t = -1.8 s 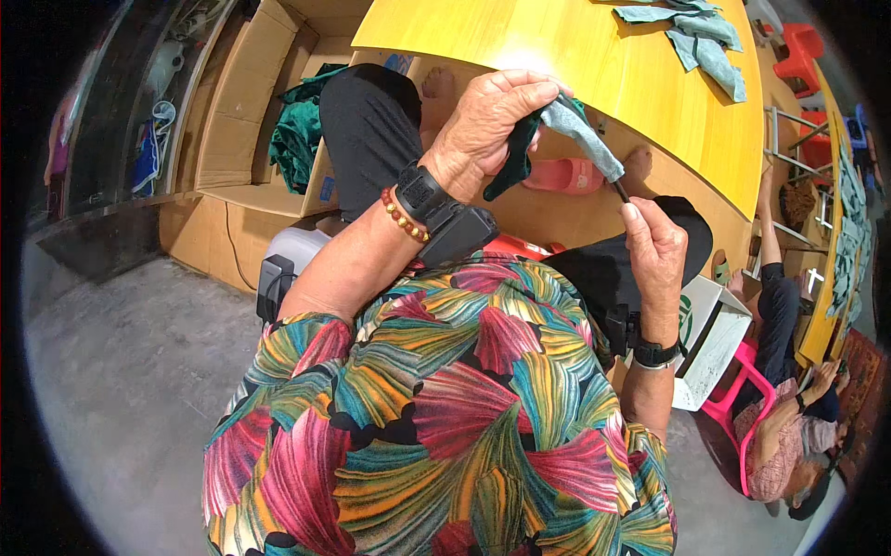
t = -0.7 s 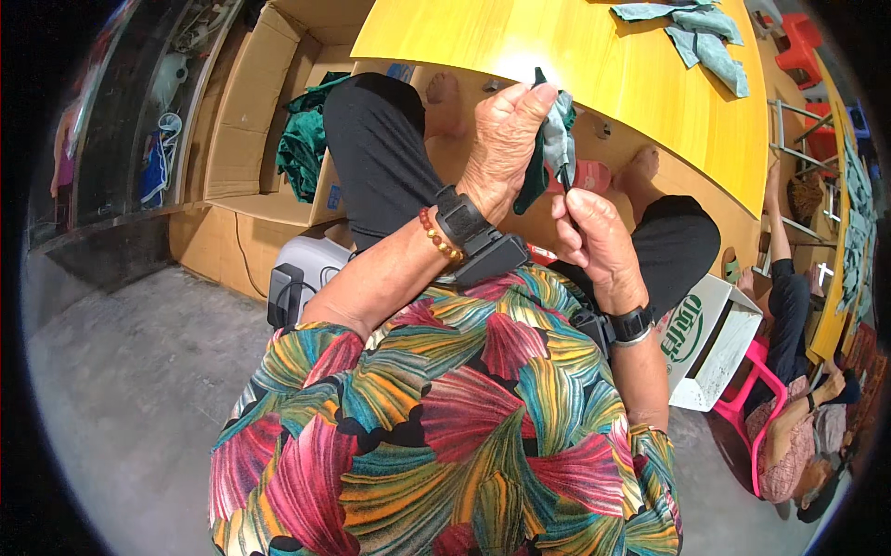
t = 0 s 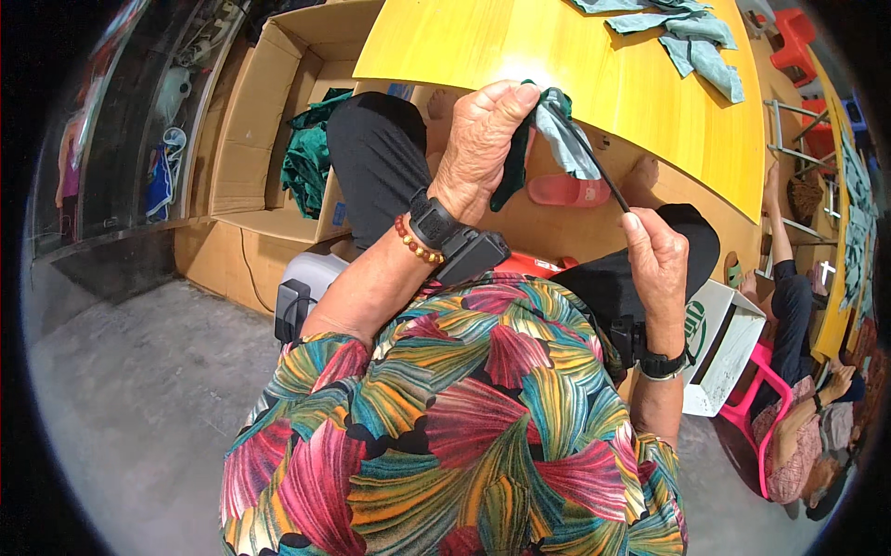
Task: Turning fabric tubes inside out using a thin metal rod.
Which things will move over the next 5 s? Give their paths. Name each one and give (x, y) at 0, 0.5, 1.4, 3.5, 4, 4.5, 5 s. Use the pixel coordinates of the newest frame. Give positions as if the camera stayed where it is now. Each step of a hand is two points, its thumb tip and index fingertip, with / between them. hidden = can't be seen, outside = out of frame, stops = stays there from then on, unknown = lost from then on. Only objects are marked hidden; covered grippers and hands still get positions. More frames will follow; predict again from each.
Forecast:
thin black metal rod: (596, 165) (577, 186) (597, 192) (563, 162) (566, 162) (574, 162) (572, 168)
green velvet fabric tube with grey-blue backing: (546, 122) (565, 138) (536, 136) (513, 127) (543, 106) (562, 110) (545, 116)
left hand: (531, 88)/(544, 106) (566, 102)/(585, 116) (546, 113)/(559, 118) (508, 73)/(521, 86) (568, 121)/(570, 135) (571, 140)/(574, 148) (567, 147)/(569, 161)
right hand: (627, 218)/(626, 222) (584, 208)/(568, 232) (620, 228)/(621, 232) (597, 201)/(599, 210) (578, 167)/(561, 194) (584, 167)/(565, 189) (579, 177)/(571, 201)

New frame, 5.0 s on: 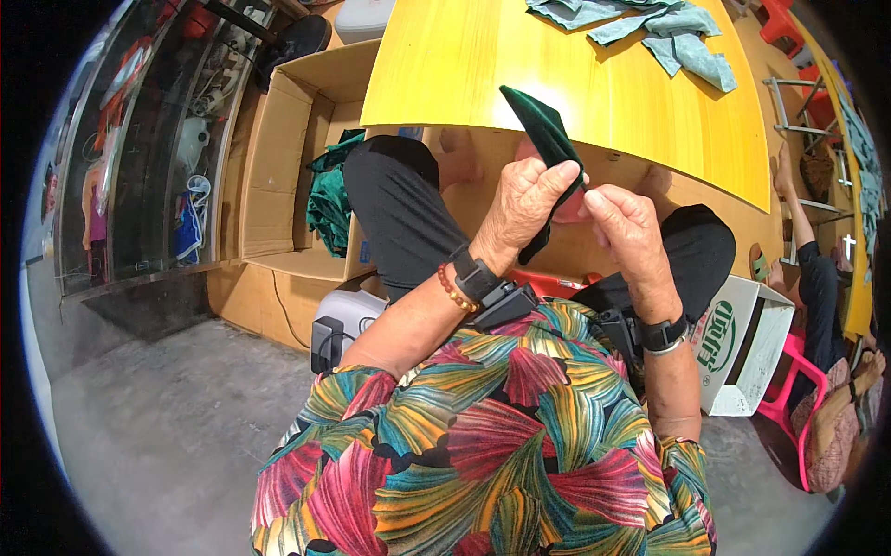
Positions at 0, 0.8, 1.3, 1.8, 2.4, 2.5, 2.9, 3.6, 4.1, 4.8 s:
thin black metal rod: (583, 189) (581, 191) (580, 192) (580, 196) (575, 193) (575, 193) (575, 195) (574, 199) (576, 201) (590, 218)
green velvet fabric tube with grey-blue backing: (551, 142) (553, 158) (555, 157) (546, 146) (546, 139) (547, 152) (548, 160) (535, 150) (537, 146) (548, 172)
left hand: (575, 170)/(580, 183) (551, 120)/(544, 105) (553, 130)/(550, 114) (558, 132)/(554, 126) (551, 138)/(559, 139) (553, 142)/(560, 142) (554, 140)/(572, 158) (528, 125)/(556, 139) (518, 127)/(557, 140) (539, 142)/(539, 113)
right hand: (591, 198)/(586, 222) (577, 203)/(571, 225) (583, 199)/(576, 224) (588, 210)/(583, 229) (578, 202)/(571, 227) (576, 203)/(570, 228) (579, 204)/(574, 226) (586, 217)/(579, 239) (589, 216)/(580, 241) (599, 221)/(586, 250)

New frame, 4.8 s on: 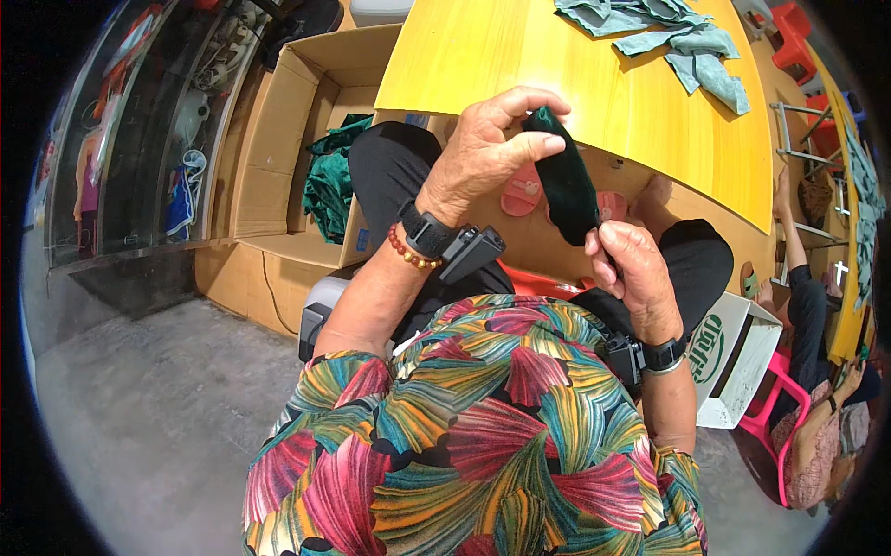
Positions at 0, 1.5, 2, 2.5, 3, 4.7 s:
green velvet fabric tube with grey-blue backing: (564, 174) (569, 163) (573, 163) (572, 165) (576, 167) (519, 148)
left hand: (559, 142)/(559, 113) (558, 120)/(563, 124) (557, 115)/(563, 133) (555, 113)/(567, 115) (559, 107)/(560, 127) (513, 136)/(516, 122)
right hand: (607, 226)/(591, 253) (605, 223)/(593, 248) (601, 223)/(591, 246) (606, 222)/(594, 246) (608, 217)/(601, 232) (588, 226)/(577, 245)

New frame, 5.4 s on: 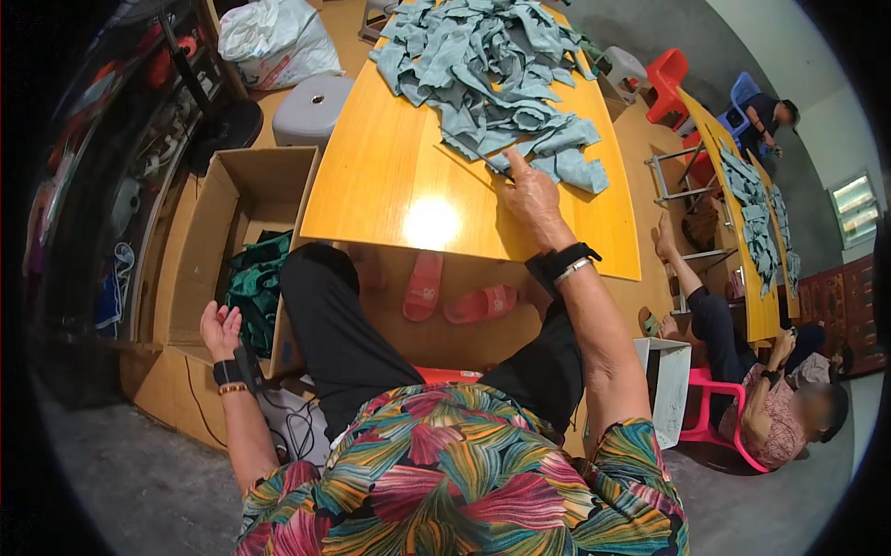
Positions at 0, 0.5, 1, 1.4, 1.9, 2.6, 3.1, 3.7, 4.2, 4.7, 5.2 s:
thin black metal rod: (473, 157) (456, 197) (451, 319) (475, 302) (481, 237) (489, 232) (442, 204) (441, 200) (452, 182) (443, 197) (466, 189)
green velvet fabric tube with grey-blue backing: (521, 150) (519, 183) (472, 295) (472, 300) (471, 313) (470, 288) (485, 247) (468, 254) (467, 248) (462, 250) (479, 256)
left hand: (209, 300)/(213, 301) (361, 283)/(377, 281) (459, 258)/(469, 253) (452, 269)/(457, 259) (473, 298)/(479, 268) (468, 279)/(474, 273) (464, 244)/(472, 238) (466, 249)/(467, 243) (461, 248)/(465, 241) (458, 249)/(461, 246) (466, 247)/(464, 246)
right hand: (508, 182)/(508, 161) (498, 234)/(493, 228) (497, 352)/(483, 345) (501, 352)/(491, 348) (477, 291)/(473, 283) (485, 285)/(483, 289) (476, 239)/(495, 238) (473, 250)/(474, 251) (474, 244)/(476, 243) (468, 246)/(474, 247) (483, 244)/(485, 241)

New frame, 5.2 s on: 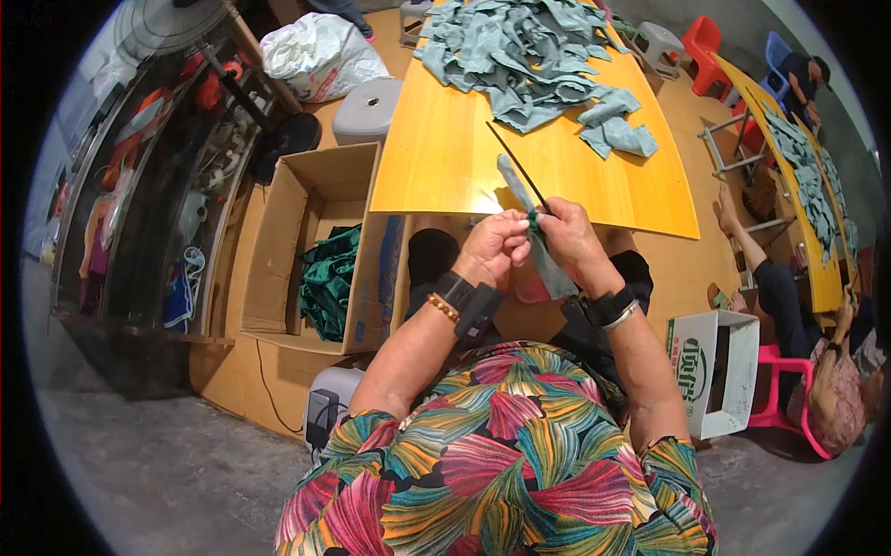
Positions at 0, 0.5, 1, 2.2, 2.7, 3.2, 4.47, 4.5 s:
thin black metal rod: (518, 165) (511, 169) (486, 166) (479, 167) (493, 162) (488, 163) stops
green velvet fabric tube with grey-blue backing: (535, 222) (518, 204) (501, 208) (494, 196) (497, 210) (509, 209) stops
left hand: (524, 220)/(522, 219) (512, 215)/(515, 216) (499, 215)/(493, 219) (477, 209)/(484, 205) (491, 214)/(496, 210) (499, 217)/(508, 217) (492, 213)/(494, 206) (492, 213)/(495, 206)
right hand: (540, 216)/(542, 213) (520, 215)/(518, 217) (514, 215)/(516, 215) (509, 216)/(514, 219) (506, 217)/(504, 220) (511, 215)/(512, 214) (521, 222)/(523, 222) (522, 222)/(523, 222)

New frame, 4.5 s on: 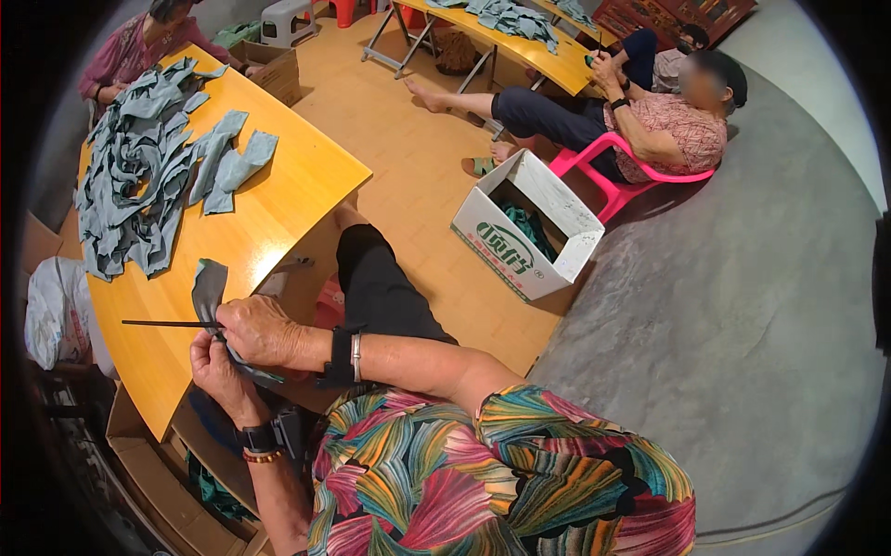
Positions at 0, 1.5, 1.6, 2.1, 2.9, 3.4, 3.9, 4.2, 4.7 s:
thin black metal rod: (171, 324) (271, 304) (277, 306) (270, 319) (252, 338) (257, 331) (278, 340) (259, 356) (257, 329)
green velvet fabric tube with grey-blue backing: (214, 320) (233, 332) (232, 341) (231, 344) (226, 349) (210, 374) (239, 375) (225, 371) (211, 379)
left hand: (216, 338)/(212, 330) (223, 340)/(231, 336) (222, 342)/(230, 341) (222, 348)/(230, 348) (207, 339)/(217, 324) (184, 372)/(197, 352) (214, 357)/(229, 342) (201, 364)/(215, 342) (185, 371)/(198, 357)
right hand: (229, 330)/(233, 326) (312, 293)/(318, 290) (319, 295)/(321, 286) (303, 301)/(313, 291) (279, 344)/(293, 356) (308, 333)/(317, 330) (292, 340)/(307, 336) (276, 361)/(295, 375) (303, 330)/(313, 327)

